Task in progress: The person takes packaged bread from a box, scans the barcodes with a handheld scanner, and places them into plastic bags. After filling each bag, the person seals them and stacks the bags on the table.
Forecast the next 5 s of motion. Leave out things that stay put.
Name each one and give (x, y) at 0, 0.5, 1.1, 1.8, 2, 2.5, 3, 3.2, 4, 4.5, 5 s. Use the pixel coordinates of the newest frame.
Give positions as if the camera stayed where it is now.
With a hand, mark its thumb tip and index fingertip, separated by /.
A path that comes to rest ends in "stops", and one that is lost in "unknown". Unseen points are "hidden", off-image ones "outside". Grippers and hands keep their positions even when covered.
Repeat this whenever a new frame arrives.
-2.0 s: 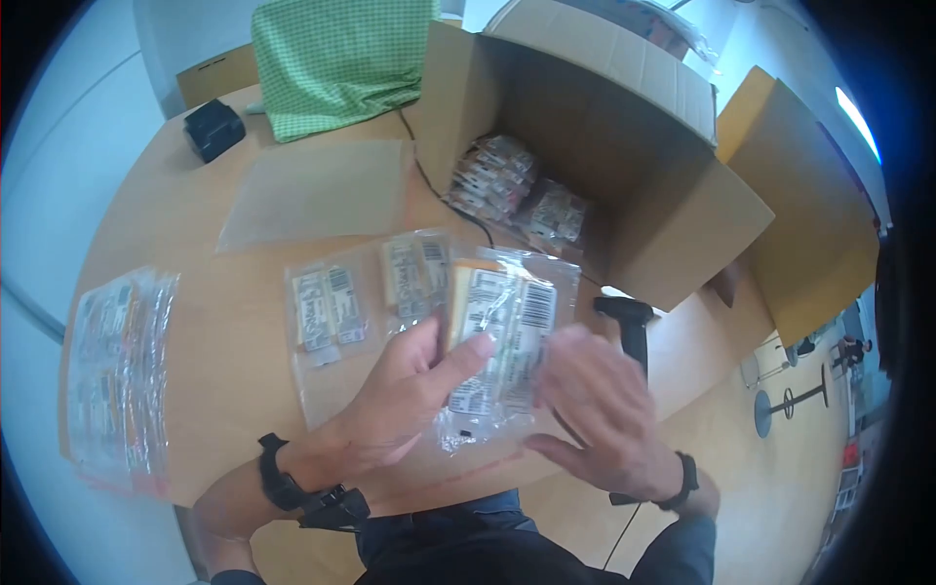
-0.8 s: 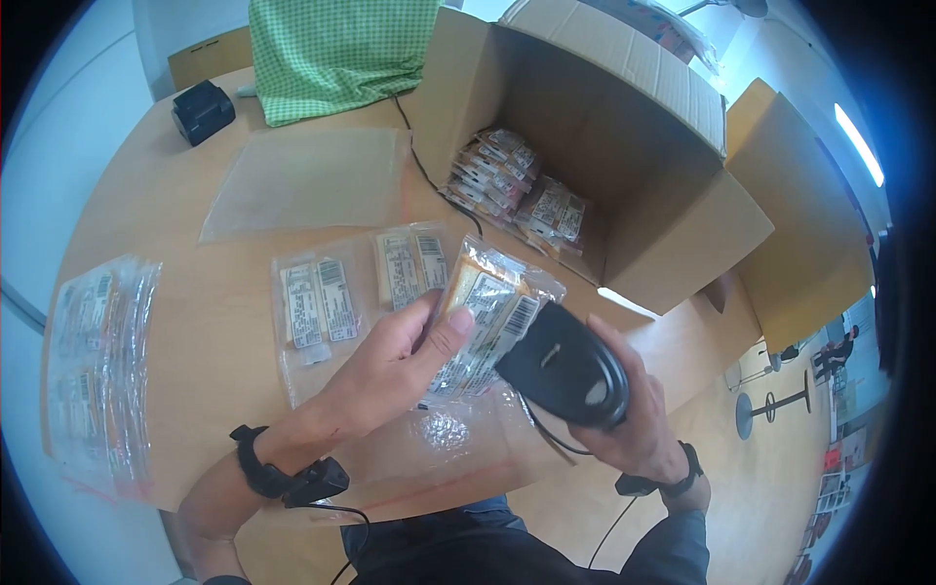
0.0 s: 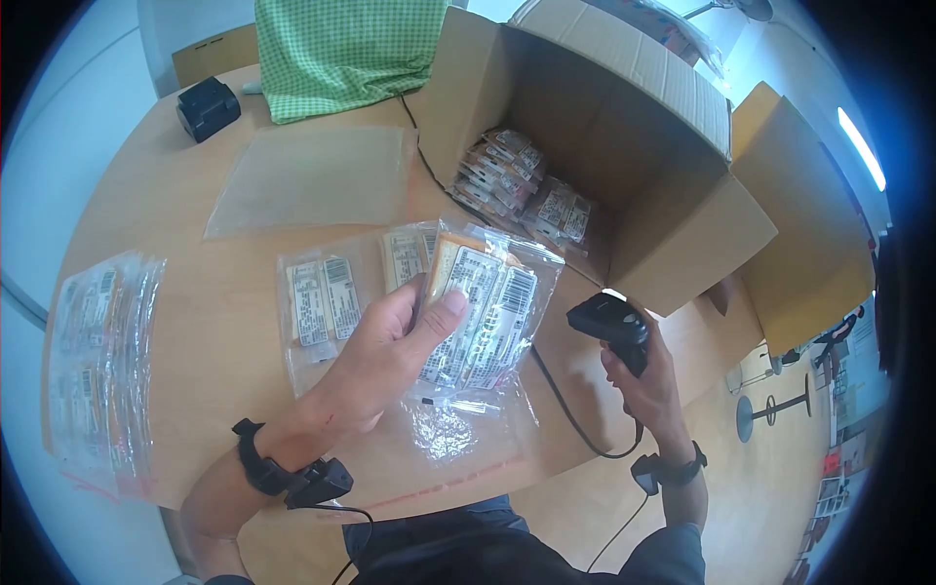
black handheld barcode scanner: (614, 328) (604, 323) (604, 322) (603, 319) (636, 317) stops
wrapped bread with barcode label: (483, 314) (476, 311) (467, 309) (462, 303) (462, 302) (444, 285) (445, 303) (444, 305) (434, 296) (428, 301) (439, 307)
left hand: (459, 291)/(476, 289) (457, 286)/(474, 282) (447, 283)/(464, 280) (439, 279)/(458, 276) (440, 284)/(456, 278) (429, 274)/(446, 267) (456, 297)/(461, 284) (452, 294)/(462, 284) (447, 289)/(442, 272) (453, 315)/(436, 273) (447, 300)/(427, 260)
right hand: (607, 356)/(631, 301) (598, 344)/(621, 297) (597, 343)/(630, 291) (596, 367)/(641, 299) (521, 370)/(534, 291) (493, 324)/(482, 298) (495, 328)/(487, 317) (494, 327)/(487, 322) (489, 310)/(467, 305) (483, 308)/(461, 301) (469, 320)/(461, 337)

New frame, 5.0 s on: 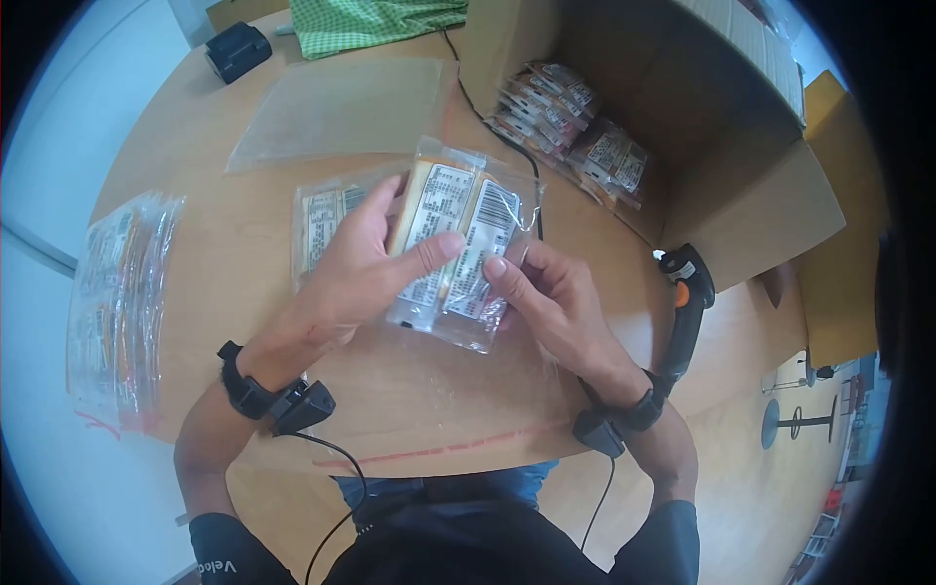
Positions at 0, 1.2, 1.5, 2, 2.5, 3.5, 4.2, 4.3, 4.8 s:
black handheld barcode scanner: (692, 288) (647, 253) (642, 248) (579, 298) (672, 281) stops
wrapped bread with barcode label: (456, 243) (461, 242) (465, 253) (473, 252) (377, 271) (438, 547) (352, 358) (370, 384) (370, 384)
left hand: (463, 235)/(448, 189) (457, 220)/(450, 179) (463, 224)/(465, 192) (476, 240)/(467, 217) (338, 265)/(352, 245) (391, 404)/(383, 389) (375, 412)/(379, 404) (376, 422)/(378, 399) (366, 445)/(392, 400)
right hand: (491, 262)/(482, 282) (648, 297)/(675, 257) (638, 270)/(652, 233) (585, 360)/(619, 244) (660, 315)/(712, 260) (489, 545)/(463, 554) (428, 451)/(398, 403) (438, 459)/(412, 415) (631, 180)/(632, 163)

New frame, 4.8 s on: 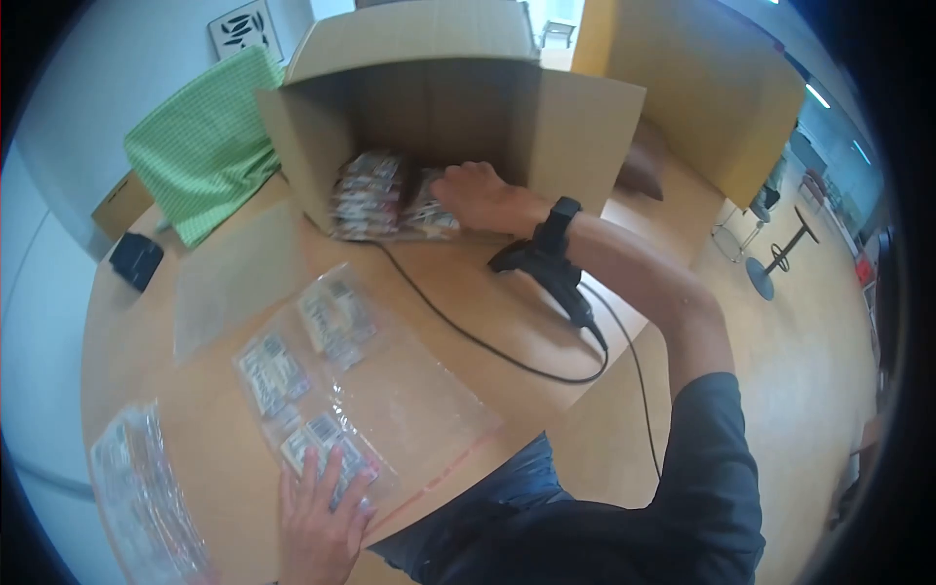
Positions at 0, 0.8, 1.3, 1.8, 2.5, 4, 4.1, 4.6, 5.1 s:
black handheld barcode scanner: (538, 269) (538, 269) (535, 259) (474, 313) (524, 277) (540, 270) stops
wrapped bread with barcode label: (328, 453) (328, 453) (328, 453) (328, 453) (328, 453) (340, 483) (346, 491) (327, 479) (325, 487)
wrapped bread with barcode label: (434, 202) (409, 302) (352, 320) (360, 330) (357, 369) (435, 431) (444, 444) (421, 431) (411, 483)
wrapped bread with barcode label: (272, 371) (272, 371) (272, 371) (272, 371) (272, 371) (289, 389) (299, 394) (292, 383) (305, 384)
wrapped bread with barcode label: (338, 316) (338, 316) (338, 316) (338, 316) (338, 316) (360, 335) (370, 341) (355, 337) (377, 358)
clear plastic bag with red seal strip: (358, 398) (358, 398) (358, 398) (358, 398) (358, 398) (361, 416) (368, 424) (352, 417) (353, 434)
left hand: (365, 514)/(360, 471) (379, 312)/(386, 277) (324, 322)/(331, 290) (343, 335)/(350, 305) (340, 360)/(360, 349) (395, 554)/(378, 526) (393, 563)/(378, 542) (329, 533)/(311, 528) (305, 531)/(310, 509)
right hand: (456, 207)/(450, 193) (481, 294)/(494, 230) (540, 254)/(546, 218) (482, 358)/(439, 272) (497, 350)/(489, 262) (506, 482)/(479, 455) (500, 480)/(487, 468) (471, 458)/(483, 455) (473, 463)/(443, 446)

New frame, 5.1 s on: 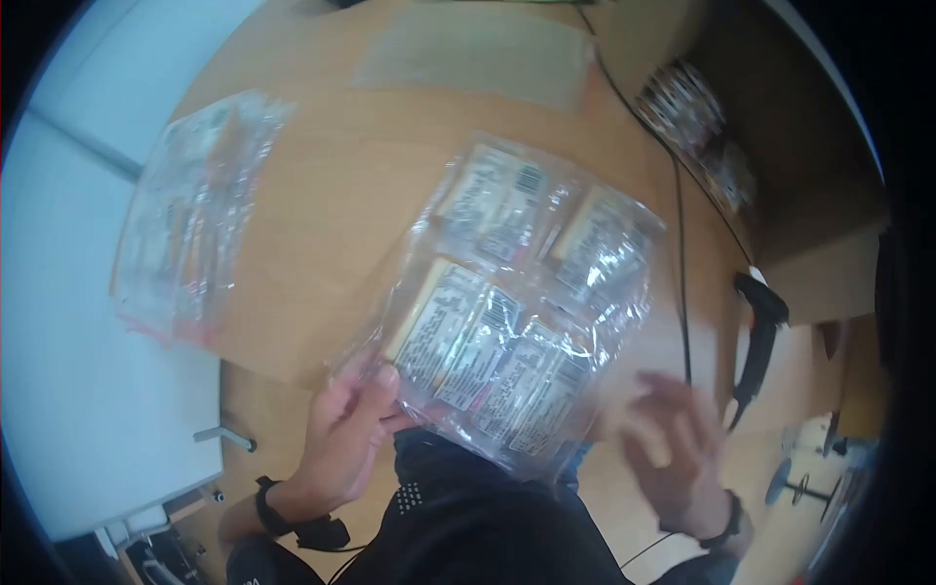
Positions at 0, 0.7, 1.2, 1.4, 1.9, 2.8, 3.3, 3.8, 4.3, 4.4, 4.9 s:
black handheld barcode scanner: (765, 313) (765, 313) (765, 313) (765, 313) (765, 313) (765, 313) (765, 313) (771, 314) (727, 336) (734, 337) (777, 322)
wrapped bread with barcode label: (453, 332) (217, 269) (133, 240) (128, 245) (150, 236) stops
wrapped bread with barcode label: (538, 395) (287, 365) (179, 250) (173, 257) (192, 243) stops
wrapped bread with barcode label: (493, 202) (368, 89) (177, 150) (175, 143) (189, 140) stops
wrapped bread with barcode label: (601, 246) (460, 117) (230, 135) (226, 125) (235, 142) stops
clear plastic bag with red seal strip: (519, 295) (346, 243) (188, 219) (182, 219) (192, 196) stops
clear plastic bag with red seal strip: (475, 51) hidden hidden hidden (474, 49) (520, 239) (528, 253) stops
wrapped bread with barcode label: hidden hidden hidden hidden hidden (734, 106) (760, 169) (699, 273) (694, 276) (695, 271) (662, 291)
left hand: (396, 372)/(409, 342) (174, 340)/(193, 302) (117, 281)/(125, 276) (99, 266)/(81, 267) (126, 231)/(118, 193) (567, 367)/(611, 322) (642, 92)/(692, 200) (678, 259)/(670, 241) (682, 265)/(679, 246) (677, 257)/(676, 246) (654, 254)/(659, 267)
right hand: (628, 434)/(636, 403) (458, 53)/(461, 34) (226, 92)/(225, 87) (232, 91)/(239, 79) (519, 93)/(521, 77) (737, 151)/(740, 147) (734, 244)/(749, 236) (761, 334)/(768, 302) (703, 386)/(764, 295) (711, 378)/(769, 298) (705, 384)/(780, 317)

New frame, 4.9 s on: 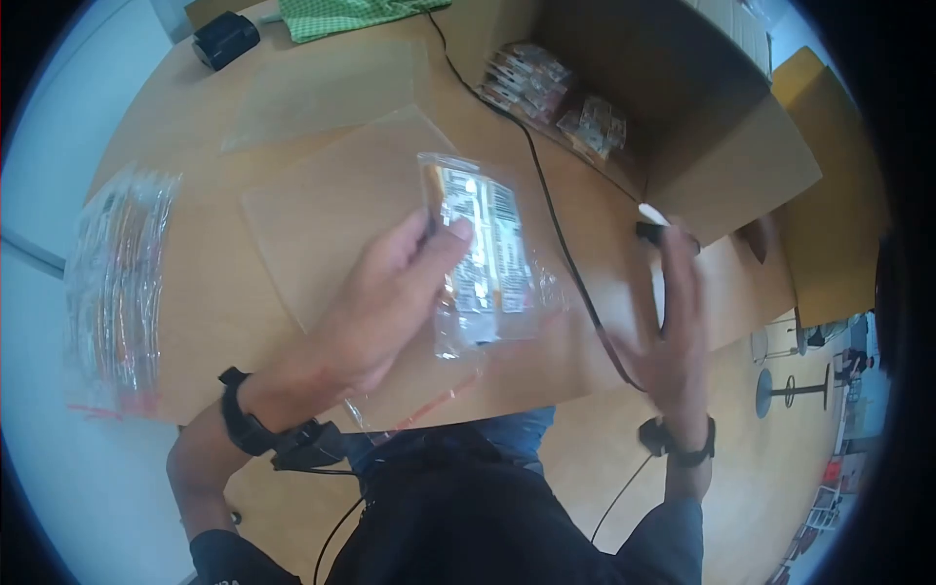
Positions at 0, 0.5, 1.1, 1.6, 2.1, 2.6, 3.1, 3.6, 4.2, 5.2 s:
black handheld barcode scanner: (661, 241) (677, 259) (677, 259) (677, 259) (677, 259) (677, 259) (682, 247) (604, 276) (671, 257) (671, 257)
clear plastic bag with red seal strip: (388, 256) (405, 254) (407, 268) (397, 266) (408, 265) (422, 249) (422, 249) (422, 249) (422, 249) (408, 248)
wrapped bread with barcode label: (480, 249) (613, 369) (380, 305) (327, 212) (317, 205) stops
wrapped bread with barcode label: (595, 126) (595, 126) (595, 126) (595, 126) (589, 128) (519, 201) (514, 241) (511, 248) (511, 270) (482, 299)
left hand: (468, 219)/(492, 230) (439, 348)/(429, 333) (387, 399)/(381, 376) (465, 469)/(461, 410) (463, 473)/(469, 404) (464, 194)/(506, 224) (521, 225)/(530, 208) (519, 230)/(530, 216) (528, 255)/(536, 253) (462, 461)/(451, 405)
right hand: (607, 326)/(658, 235) (610, 386)/(628, 355) (475, 416)/(438, 379) (378, 323)/(360, 278) (614, 145)/(607, 105) (588, 252)/(592, 195) (667, 267)/(680, 224) (604, 327)/(632, 222) (571, 341)/(596, 255) (494, 412)/(480, 375)

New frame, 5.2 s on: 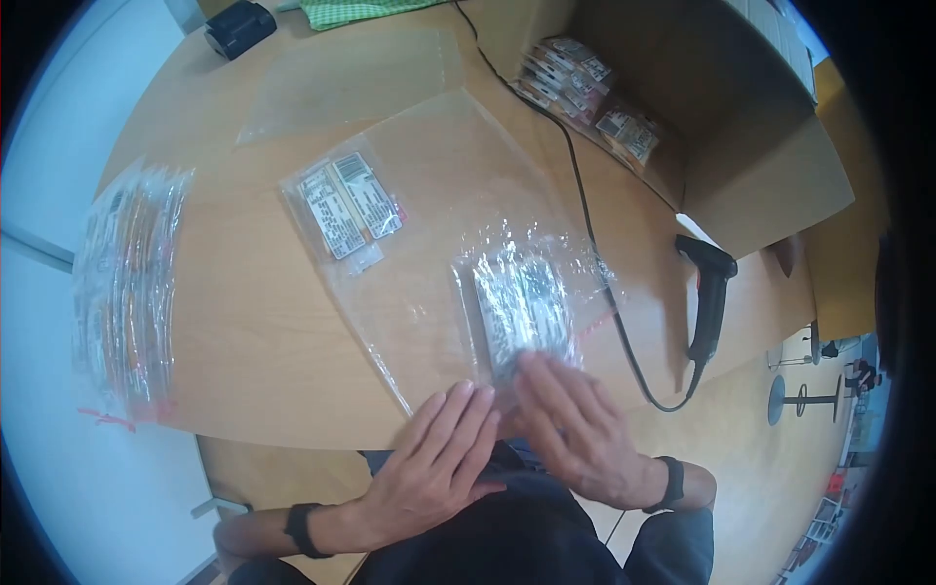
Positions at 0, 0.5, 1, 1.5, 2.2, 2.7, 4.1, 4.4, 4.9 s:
black handheld barcode scanner: (711, 273) (711, 273) (711, 273) (711, 273) (711, 273) (660, 319) (709, 272) stops
clear plastic bag with red seal strip: (446, 256) (424, 266) (424, 267) (428, 270) (437, 264) (437, 264) (434, 277) (422, 282) (420, 274)
wrapped bread with barcode label: (521, 310) (478, 249) (459, 160) stops
wrapped bread with barcode label: (572, 64) (572, 64) (572, 64) (571, 62) (530, 243) (531, 273) (545, 493) (459, 358) (367, 321)
left hand: (496, 480)/(489, 424) (460, 483)/(432, 429) (477, 472)/(468, 418) (483, 477)/(475, 426) (547, 226)/(538, 203) (575, 252)/(559, 229) (418, 389)/(416, 373) (401, 393)/(409, 375) (399, 403)/(415, 381)
right hand: (532, 432)/(520, 395) (474, 412)/(469, 354) (481, 331)/(470, 290) (569, 57)/(586, 46) (710, 323)/(754, 284) (655, 374)/(713, 253) (572, 498)/(569, 496) (500, 423)/(460, 385) (446, 392)/(398, 344)

